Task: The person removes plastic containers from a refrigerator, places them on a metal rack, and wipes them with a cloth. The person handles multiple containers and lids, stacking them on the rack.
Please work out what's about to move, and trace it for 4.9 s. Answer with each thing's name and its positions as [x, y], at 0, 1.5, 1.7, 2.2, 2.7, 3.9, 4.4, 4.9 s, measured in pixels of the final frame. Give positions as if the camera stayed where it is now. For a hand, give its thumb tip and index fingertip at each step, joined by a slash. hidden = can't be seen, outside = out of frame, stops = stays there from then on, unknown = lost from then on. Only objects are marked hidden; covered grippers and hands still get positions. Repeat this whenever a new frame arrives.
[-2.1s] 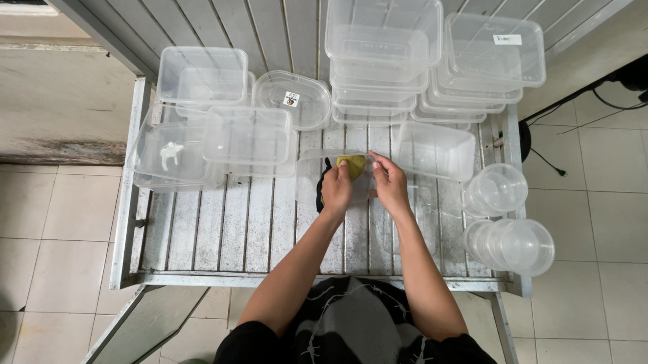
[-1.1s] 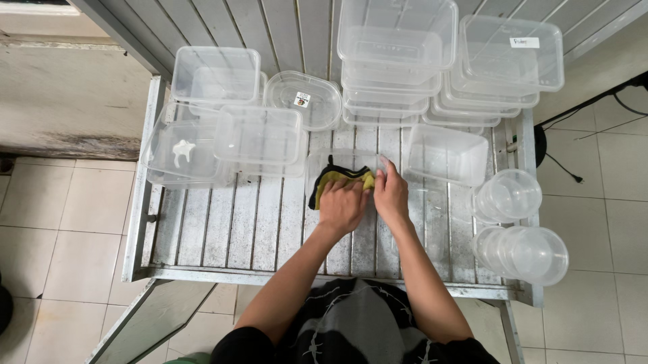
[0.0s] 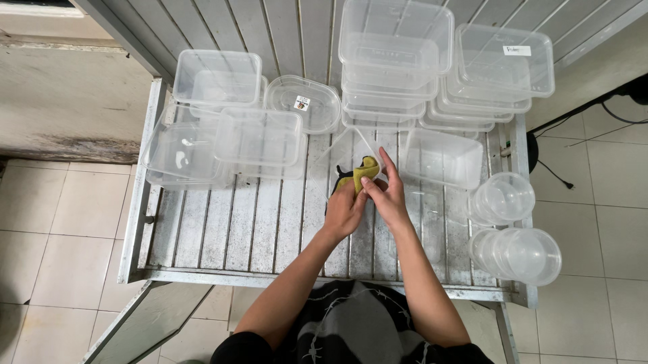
yellow cloth with black trim: [359, 174] [340, 180] [333, 175] [364, 155] [348, 162] [349, 183] [360, 160] [359, 179]
left hand: [365, 188]/[362, 186] [348, 195]/[340, 192] [341, 183]/[335, 185] [367, 169]/[367, 149] [342, 180]/[344, 171] [355, 209]/[359, 178] [365, 164]/[361, 146] [362, 191]/[356, 188]

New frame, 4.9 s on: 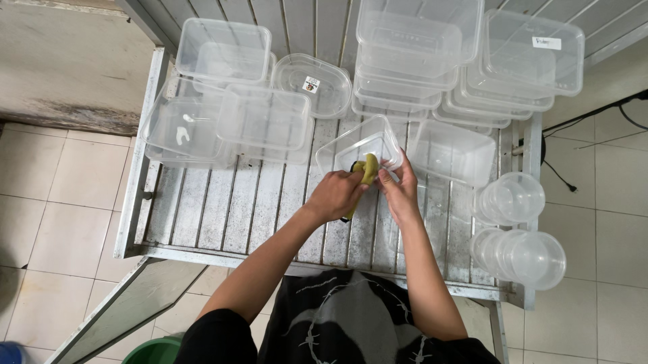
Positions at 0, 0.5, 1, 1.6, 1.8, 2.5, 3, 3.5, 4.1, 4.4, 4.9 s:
yellow cloth with black trim: [366, 170] [360, 153] [348, 172] [316, 144] [320, 135] [333, 160] [363, 163] [348, 161] [348, 160] [333, 154] [348, 160]
clear rectangular plastic container: [359, 152] [350, 153] [349, 154] [371, 160] [371, 167] [360, 184] [355, 179] [356, 177] stops
left hand: [368, 182]/[361, 179] [353, 173]/[365, 163] [342, 183]/[344, 179] [310, 150]/[306, 144] [332, 148]/[317, 134] [336, 170]/[338, 167] [381, 185]/[380, 169] [371, 183]/[362, 155] [366, 177]/[366, 156] [351, 172]/[344, 147] [366, 180]/[364, 155]
right hand: [381, 169]/[396, 146] [370, 173]/[385, 144] [367, 170]/[383, 144] [402, 169]/[410, 156] [407, 177]/[414, 159] [391, 186]/[397, 160] [381, 196]/[383, 162] [379, 201]/[379, 165] [366, 200]/[374, 162] [376, 198]/[377, 159] [373, 198]/[387, 153]

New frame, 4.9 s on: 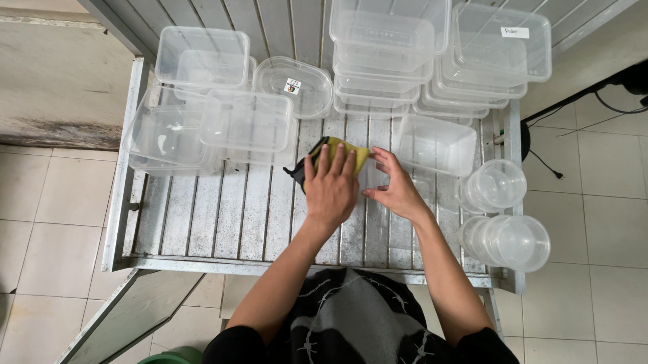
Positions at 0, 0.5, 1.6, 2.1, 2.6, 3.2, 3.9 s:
yellow cloth with black trim: [334, 158] [330, 154] [365, 162] [340, 157] [324, 157] [321, 157] [319, 153]
clear rectangular plastic container: [348, 171] [348, 166] [363, 173] [355, 181] [348, 178] [347, 174] [335, 169]
left hand: [353, 177]/[350, 151] [349, 171]/[341, 145] [388, 182]/[388, 163] [352, 174]/[348, 150] [334, 172]/[332, 149] [326, 173]/[321, 154] [318, 176]/[322, 149]
right hand: [362, 194]/[373, 148] [367, 192]/[379, 149] [383, 187]/[384, 183] [383, 192]/[385, 190] [379, 189]/[381, 186] [380, 187]/[381, 183] [344, 204]/[362, 151]

